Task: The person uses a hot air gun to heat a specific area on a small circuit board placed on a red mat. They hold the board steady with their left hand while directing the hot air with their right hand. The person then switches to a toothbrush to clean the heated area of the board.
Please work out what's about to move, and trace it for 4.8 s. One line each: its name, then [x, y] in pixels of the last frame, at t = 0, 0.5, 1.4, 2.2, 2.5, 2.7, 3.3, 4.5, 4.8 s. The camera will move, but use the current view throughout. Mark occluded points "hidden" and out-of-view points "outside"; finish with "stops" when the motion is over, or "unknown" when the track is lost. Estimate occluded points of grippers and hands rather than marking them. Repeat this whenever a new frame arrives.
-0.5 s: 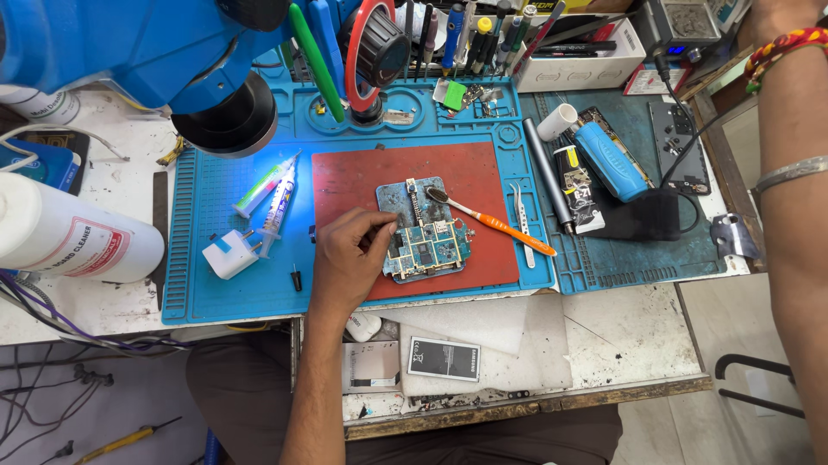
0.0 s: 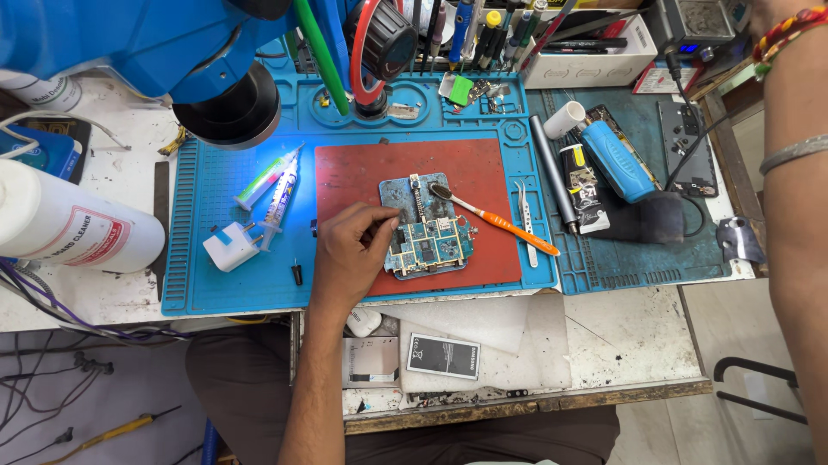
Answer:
orange and white toothbrush: [495, 220] [495, 220] [488, 200] [490, 219] [488, 219] [495, 220] [497, 216] [498, 227] [495, 227]

